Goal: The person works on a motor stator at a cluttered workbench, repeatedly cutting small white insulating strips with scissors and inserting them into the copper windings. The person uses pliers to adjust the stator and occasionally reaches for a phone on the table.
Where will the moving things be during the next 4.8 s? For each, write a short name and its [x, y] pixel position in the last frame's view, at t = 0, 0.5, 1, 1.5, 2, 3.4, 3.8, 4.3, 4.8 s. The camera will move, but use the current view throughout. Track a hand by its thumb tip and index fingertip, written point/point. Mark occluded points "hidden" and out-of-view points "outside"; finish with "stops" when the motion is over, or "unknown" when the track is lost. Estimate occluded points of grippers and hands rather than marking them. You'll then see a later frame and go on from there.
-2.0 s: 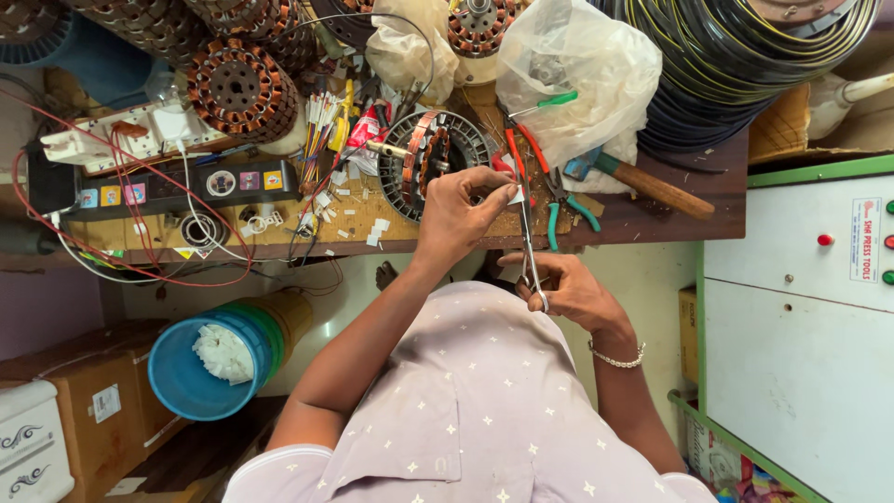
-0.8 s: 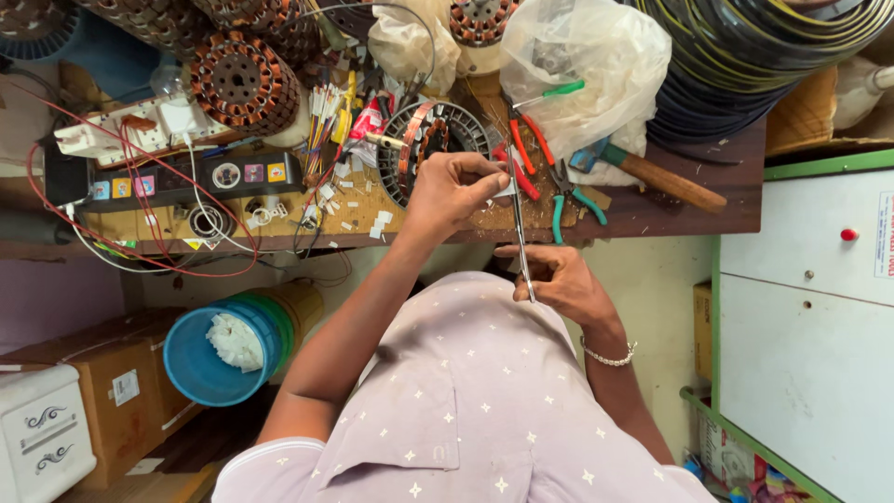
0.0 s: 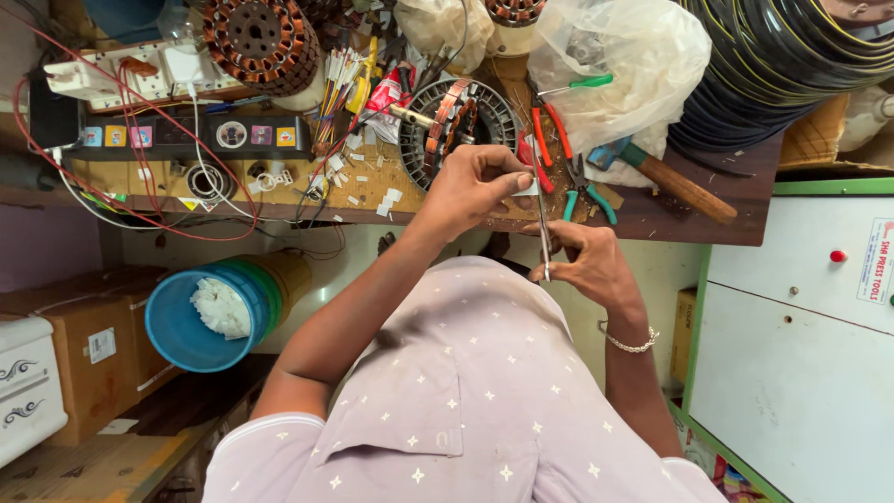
steel scissors: [542, 212] [589, 154] [581, 153] stops
small white insulating strip: [528, 186] [509, 198] [508, 211] [492, 216] [474, 188] hidden hidden hidden hidden
small white insulating strip: hidden hidden hidden hidden hidden hidden [488, 221] [511, 213] [500, 205]
left hand: [530, 180]/[531, 181] [504, 196]/[505, 192] [503, 212]/[504, 209] [496, 226]/[481, 221] [468, 198]/[467, 192] [459, 120]/[441, 110] [456, 122]/[435, 109] [495, 216]/[510, 190] [498, 196]/[493, 192]
right hand: [533, 271]/[537, 230] [581, 187]/[596, 178] [517, 214]/[514, 200] [498, 221]/[503, 212] [477, 201]/[482, 196] [503, 204]/[504, 189] [499, 239]/[494, 222] [512, 212]/[537, 161] [564, 209]/[623, 162]

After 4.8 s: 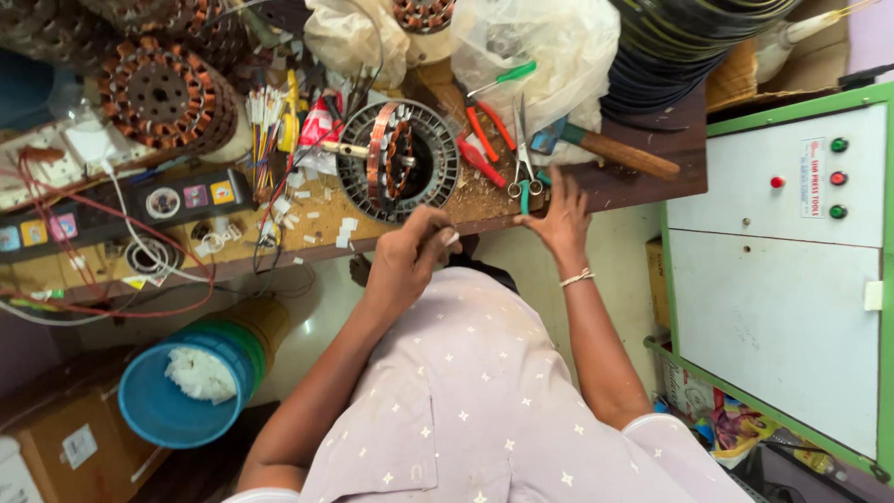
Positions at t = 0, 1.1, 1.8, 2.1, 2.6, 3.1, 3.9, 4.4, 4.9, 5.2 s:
steel scissors: [522, 152] [522, 152] [522, 152] [522, 152] [522, 152] [536, 244] [505, 253] [507, 251] [505, 245] [518, 227]
teal-handled pliers: [534, 184] [523, 190] [611, 181] [628, 194] stops
small white insulating strip: [451, 239] [455, 254] [448, 244] [451, 249] [467, 255] [505, 200] [489, 202] [492, 207] [490, 207] [486, 202]
left hand: [447, 231]/[442, 228] [456, 237]/[463, 245] [445, 239]/[448, 235] [447, 248]/[451, 237] [464, 258]/[469, 239] [497, 198]/[499, 192] [490, 196]/[489, 195] [491, 201]/[492, 202] [490, 202]/[489, 206] [482, 196]/[483, 196]
right hand: [518, 219]/[559, 163] [546, 196]/[533, 192] [639, 185]/[634, 179] [617, 197]/[619, 193] [522, 224]/[540, 191] [522, 293]/[510, 267] [504, 315]/[478, 278] [507, 318]/[482, 278] [501, 304]/[483, 282] [505, 273]/[500, 251]

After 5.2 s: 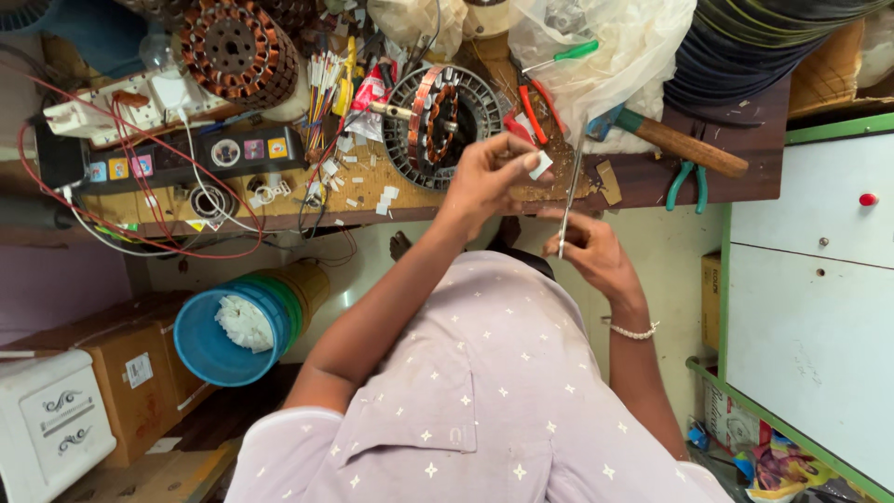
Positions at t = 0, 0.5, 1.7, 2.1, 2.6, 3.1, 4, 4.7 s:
steel scissors: [570, 196] [578, 140] [541, 172] stops
small white insulating strip: [539, 165] [523, 201] [502, 205] [445, 146] hidden hidden hidden hidden
small white insulating strip: hidden hidden hidden hidden hidden hidden [538, 129] [553, 156]
left hand: [535, 157]/[537, 158] [518, 197]/[515, 199] [490, 205]/[492, 208] [444, 166]/[419, 129] [448, 151]/[436, 113] [462, 125]/[430, 102] [339, 194]/[339, 168] [528, 187]/[547, 155]
right hand: [549, 245]/[548, 222] [565, 180]/[561, 163] [500, 207]/[507, 201] [452, 143]/[454, 137] [447, 126]/[453, 122] [558, 145]/[557, 131] [547, 125]/[550, 116] [562, 147]/[590, 108]

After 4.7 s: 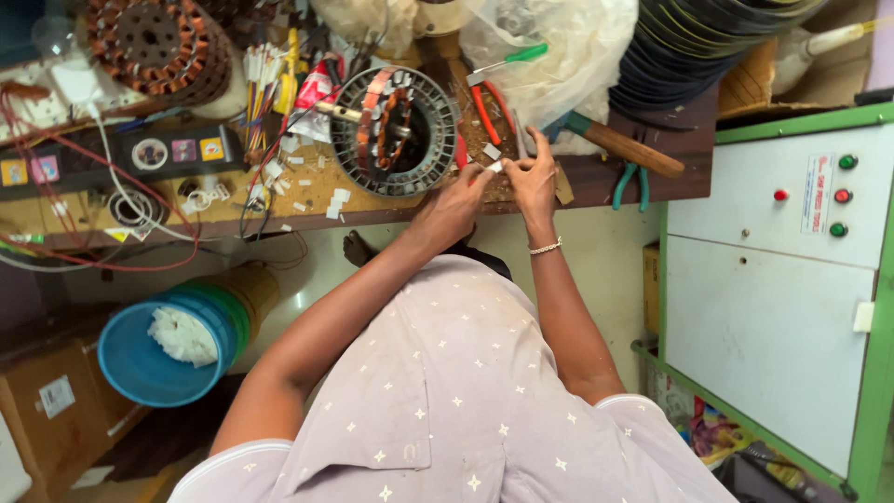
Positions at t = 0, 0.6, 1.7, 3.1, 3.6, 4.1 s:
steel scissors: [521, 142] [521, 142] [520, 228] [512, 222] [523, 168] [506, 174]
small white insulating strip: [494, 168] [456, 205] [507, 170] [499, 176] [504, 196] [487, 185]
left hand: [472, 202]/[489, 170] [453, 199]/[455, 200] [512, 167]/[514, 162] [501, 169]/[499, 168] [492, 200]/[492, 185] [470, 201]/[461, 193]
right hand: [502, 160]/[528, 122] [565, 184]/[559, 178] [499, 283]/[486, 254] [501, 276]/[491, 266] [518, 204]/[538, 195] [488, 201]/[485, 177]

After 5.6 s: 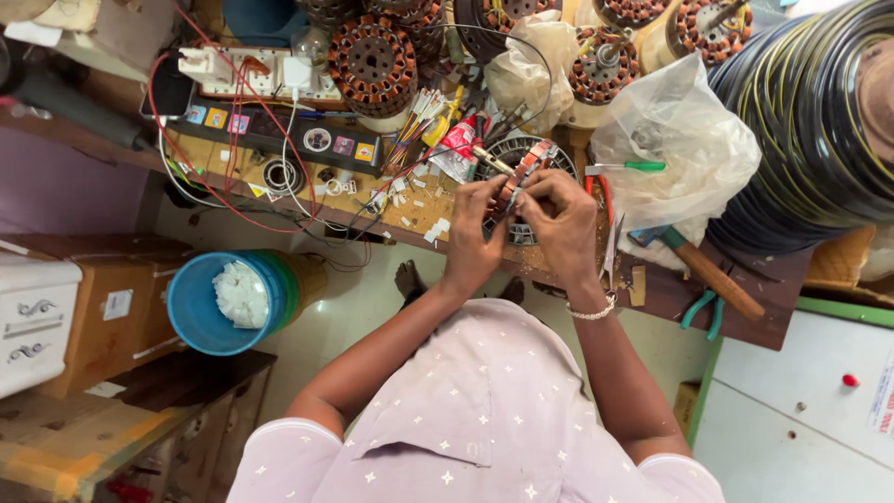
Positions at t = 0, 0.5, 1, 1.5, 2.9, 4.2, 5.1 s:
steel scissors: [610, 258] [610, 258] [610, 258] [610, 258] [596, 250] [617, 277] [604, 275]
small white insulating strip: hidden hidden [582, 236] [576, 239] [577, 281] [625, 238] [619, 233]
left hand: [509, 215]/[503, 177] [512, 195]/[520, 162] [530, 180]/[516, 169] [521, 179]/[508, 164] [570, 285]/[580, 269] [623, 236]/[624, 233] [620, 229]/[619, 226]
right hand: [519, 200]/[524, 199] [525, 179]/[533, 178] [593, 231]/[595, 224] [579, 244]/[587, 241] [589, 282]/[600, 268] [579, 332]/[568, 291] [571, 327]/[563, 301]

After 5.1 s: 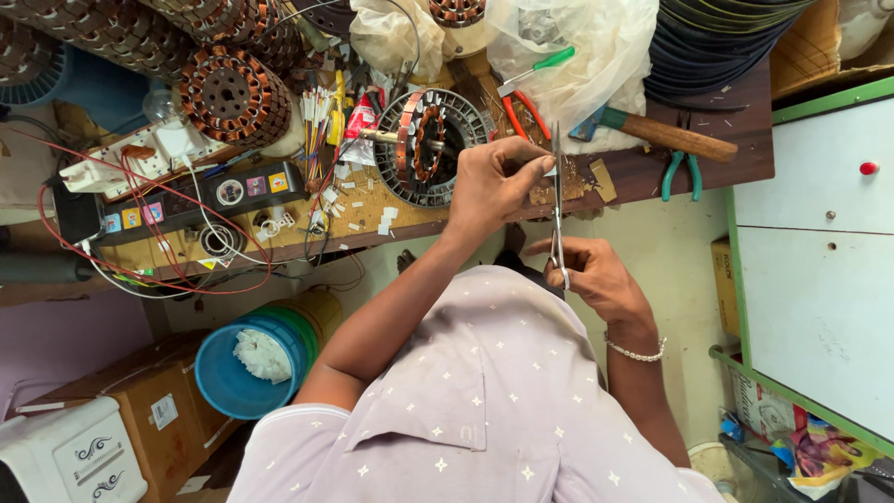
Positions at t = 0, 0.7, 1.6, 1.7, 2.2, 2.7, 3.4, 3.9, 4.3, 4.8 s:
steel scissors: [559, 212] [561, 209] [538, 175] stops
copper-wound stator with shaft: [420, 141] [420, 141] [420, 141] [420, 141] [420, 141] [424, 140] [426, 132] [425, 124] [415, 116] [414, 126]
small white insulating strip: [549, 168] [539, 164] [509, 203] [511, 208] [465, 212] [445, 174] hidden hidden hidden hidden
left hand: [547, 164]/[546, 160] [536, 154]/[538, 159] [503, 201]/[497, 197] [505, 207]/[499, 195] [466, 210]/[451, 216] [433, 191]/[420, 177] [416, 168]/[402, 133] [414, 155]/[383, 133] [384, 137]/[364, 132] [18, 192]/outside
right hand: [542, 280]/[530, 254] [549, 256]/[547, 241] [517, 203]/[512, 190] [520, 201]/[519, 196] [480, 212]/[475, 201] [451, 183]/[453, 180] [420, 143]/[423, 140] [442, 148]/[426, 140] [476, 156]/[463, 147] [505, 156]/[495, 149]

